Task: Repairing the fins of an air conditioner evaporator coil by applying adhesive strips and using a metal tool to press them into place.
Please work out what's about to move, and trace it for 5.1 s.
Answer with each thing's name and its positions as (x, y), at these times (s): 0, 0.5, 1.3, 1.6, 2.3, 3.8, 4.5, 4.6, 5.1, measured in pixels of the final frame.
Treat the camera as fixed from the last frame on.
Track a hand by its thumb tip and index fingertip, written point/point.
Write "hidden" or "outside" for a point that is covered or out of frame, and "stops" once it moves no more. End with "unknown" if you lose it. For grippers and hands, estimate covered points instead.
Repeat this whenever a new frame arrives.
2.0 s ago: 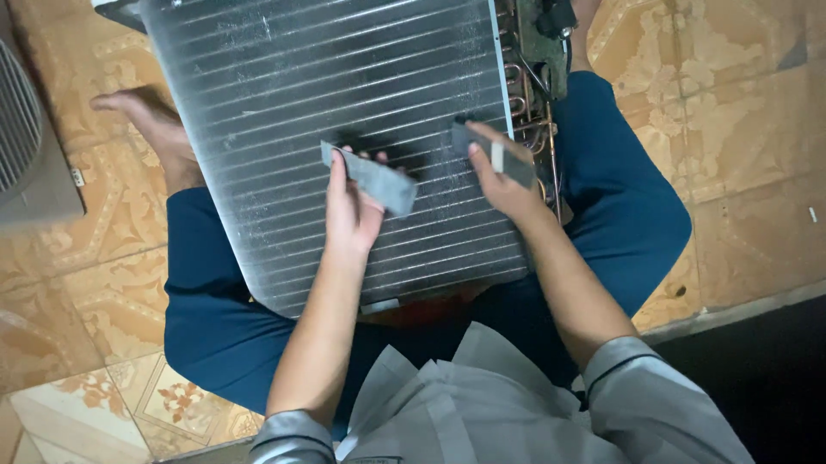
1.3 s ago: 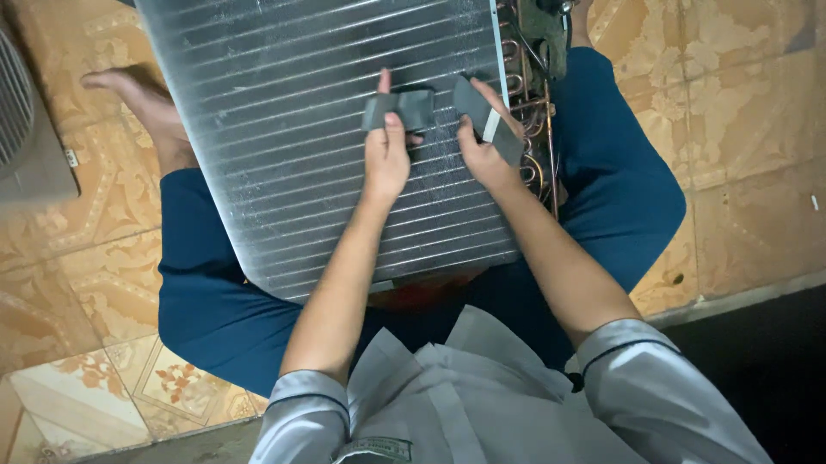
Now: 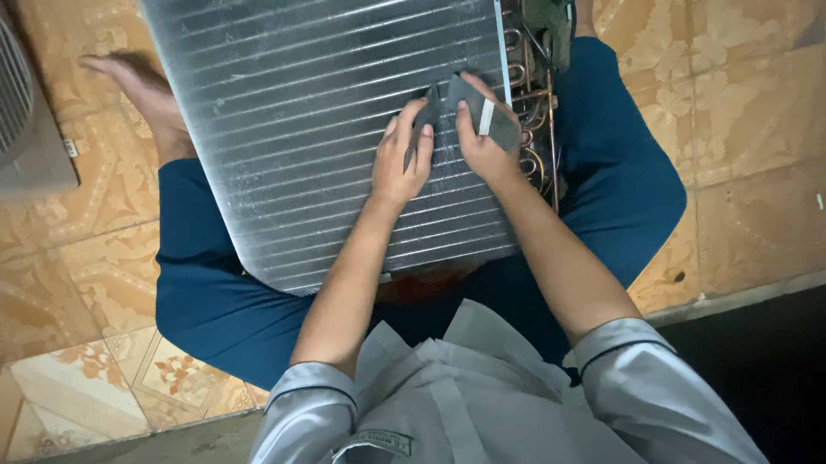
right hand: (464, 107)/(465, 78) (462, 110)/(465, 82) (462, 110)/(464, 80) (462, 110)/(464, 79) (458, 105)/(459, 83) (443, 103)/(450, 88) (453, 103)/(455, 107) (454, 103)/(454, 113) (460, 104)/(464, 114)

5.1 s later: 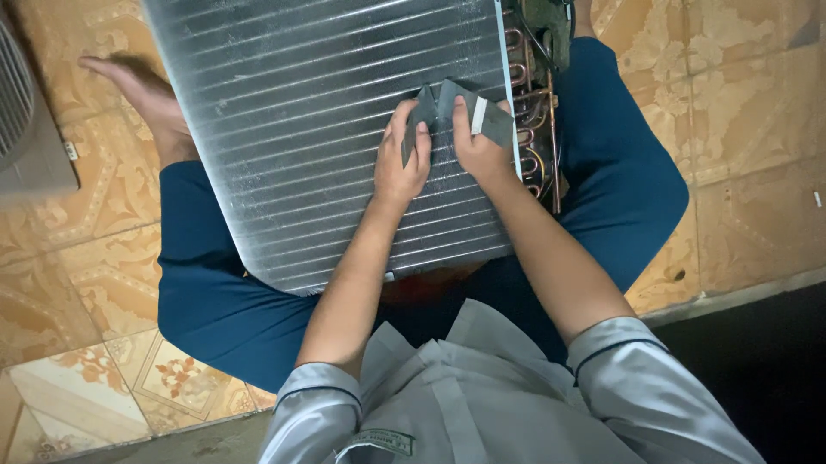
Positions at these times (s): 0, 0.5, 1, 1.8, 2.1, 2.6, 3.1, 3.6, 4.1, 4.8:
right hand: (457, 106)/(461, 115) (456, 106)/(460, 112) (464, 100)/(463, 105) (468, 99)/(460, 107) (462, 100)/(460, 115) (463, 101)/(460, 115) (461, 104)/(463, 114) (456, 106)/(467, 117) (456, 111)/(468, 111) (467, 83)/(462, 119)

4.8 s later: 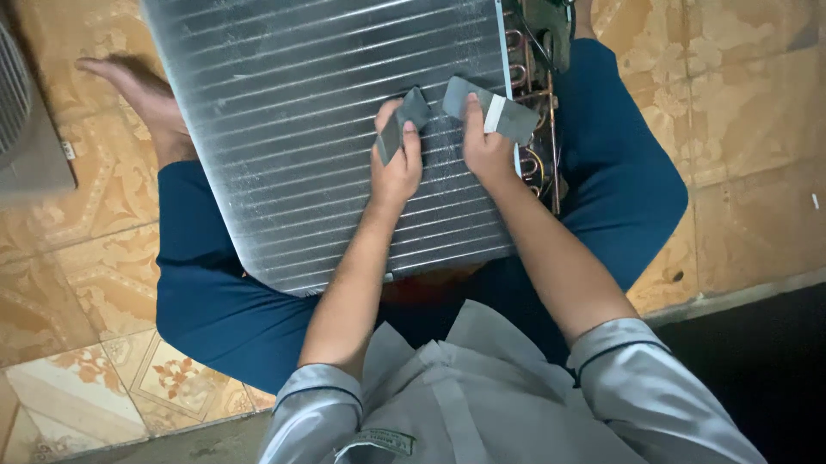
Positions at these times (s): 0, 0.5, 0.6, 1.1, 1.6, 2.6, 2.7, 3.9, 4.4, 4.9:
plain gray metal strip: (400, 124) (413, 125) (413, 125) (414, 123) (419, 120) (419, 121) (419, 119) (414, 122) (414, 122) (409, 130)
left hand: (410, 125)/(400, 100) (422, 123)/(415, 96) (423, 122)/(416, 95) (419, 126)/(416, 101) (427, 126)/(419, 99) (426, 120)/(418, 94) (426, 122)/(418, 96) (424, 121)/(418, 95) (423, 121)/(417, 95) (413, 136)/(410, 109)
right hand: (467, 88)/(462, 122) (468, 106)/(464, 115) (466, 106)/(465, 112) (467, 102)/(461, 119) (457, 99)/(463, 116) (459, 103)/(466, 104) (458, 98)/(464, 114) (457, 103)/(455, 115) (455, 103)/(458, 122) (465, 94)/(473, 121)

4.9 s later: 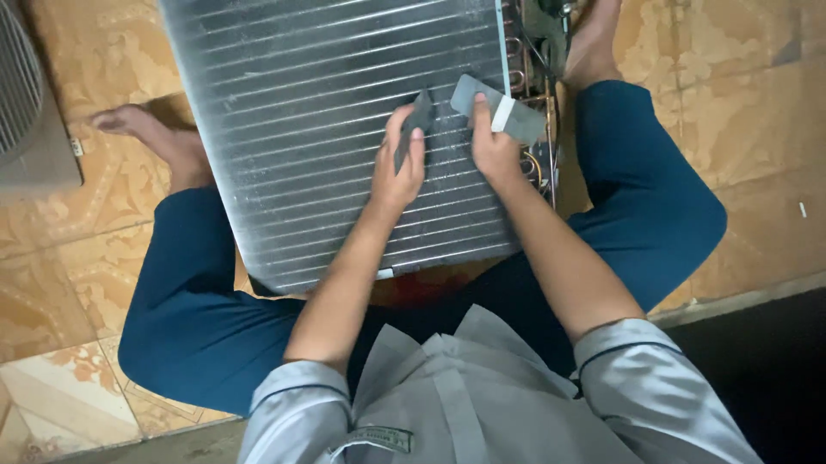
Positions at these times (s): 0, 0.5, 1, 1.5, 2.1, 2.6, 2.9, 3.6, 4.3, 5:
plain gray metal strip: (412, 129) (360, 223) (357, 196) (355, 182) (353, 178) (356, 174) (361, 178) (369, 199) (371, 198) (415, 194)
gray metal strip with white band: (498, 111) (482, 201) (482, 174) (482, 159) (484, 152) (485, 155) (475, 159) (477, 187) (475, 192) (477, 198)
finned air conditioner coil unit: (361, 120) (369, 111) (372, 92) (375, 84) (373, 76) (374, 73) (371, 74) (381, 94) (377, 86) (366, 102)
left hand: (415, 135)/(412, 108) (352, 228)/(354, 189) (346, 208)/(351, 158) (341, 196)/(348, 140) (344, 196)/(346, 138) (341, 187)/(349, 139) (344, 190)/(357, 146) (354, 213)/(366, 175) (356, 212)/(367, 176) (391, 204)/(396, 193)
right hand: (467, 94)/(474, 122) (462, 184)/(464, 173) (464, 159)/(465, 143) (462, 141)/(464, 120) (463, 136)/(465, 114) (464, 138)/(463, 122) (455, 146)/(455, 140) (458, 176)/(465, 160) (452, 180)/(462, 162) (454, 185)/(456, 160)

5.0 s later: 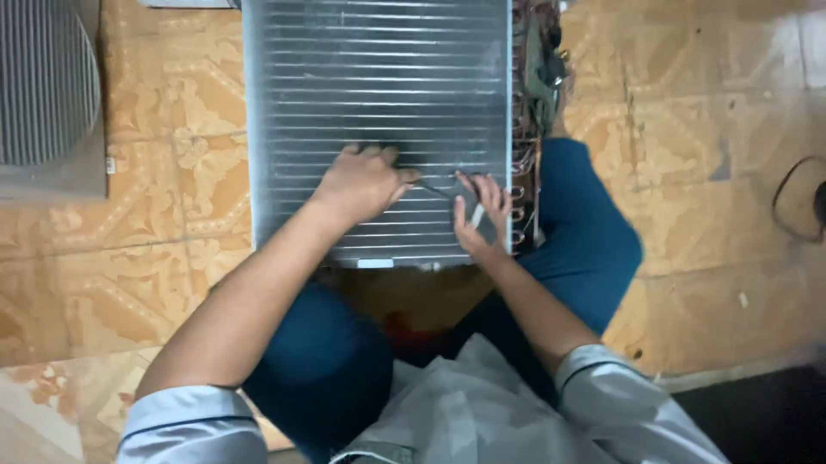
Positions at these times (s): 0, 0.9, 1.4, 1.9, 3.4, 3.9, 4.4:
plain gray metal strip: (423, 187) hidden hidden (411, 199) (360, 132) (396, 139) (394, 98)
gray metal strip with white band: (475, 214) (483, 190) (476, 204) (499, 135) (512, 96) (538, 90) (543, 95)
finned air conditioner coil unit: (390, 113) (376, 101) (380, 111) (377, 105) stops
left hand: (401, 190)/(406, 186) (397, 208)/(411, 207) (383, 206)/(417, 196) (403, 212)/(423, 189) (348, 159)/(356, 114) (390, 154)/(408, 117) (408, 105)/(410, 83)
right hand: (456, 199)/(460, 177) (464, 175)/(470, 158) (457, 189)/(461, 165) (475, 142)/(481, 164) (493, 115)/(503, 107) (537, 82)/(528, 69) (553, 86)/(568, 83)

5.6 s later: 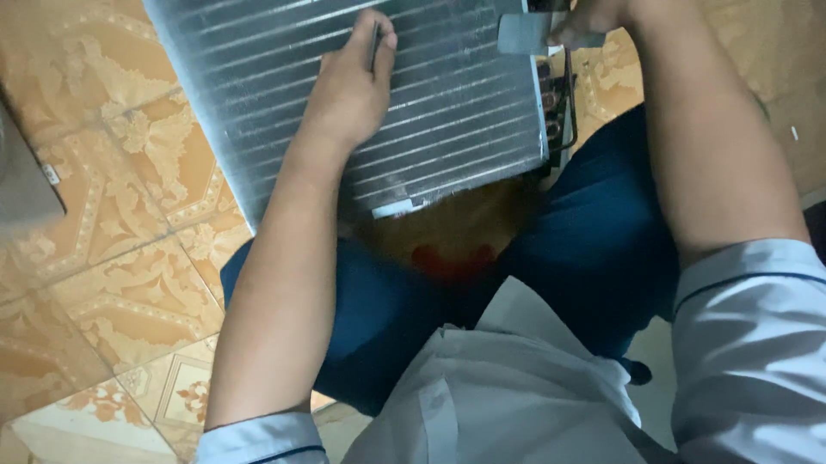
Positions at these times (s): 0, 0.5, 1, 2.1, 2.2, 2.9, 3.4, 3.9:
plain gray metal strip: (377, 46) (375, 59) (388, 67) (422, 72) (428, 78) (426, 81) stops
gray metal strip with white band: (550, 32) hidden hidden (496, 37) (490, 39) (503, 47) (485, 45) (481, 55)
left hand: (389, 47)/(392, 39) (392, 54)/(392, 48) (402, 68)/(411, 52) (425, 105)/(424, 74) (430, 110)/(430, 78) (424, 115)/(422, 78) (424, 107)/(420, 73) (423, 102)/(419, 69)

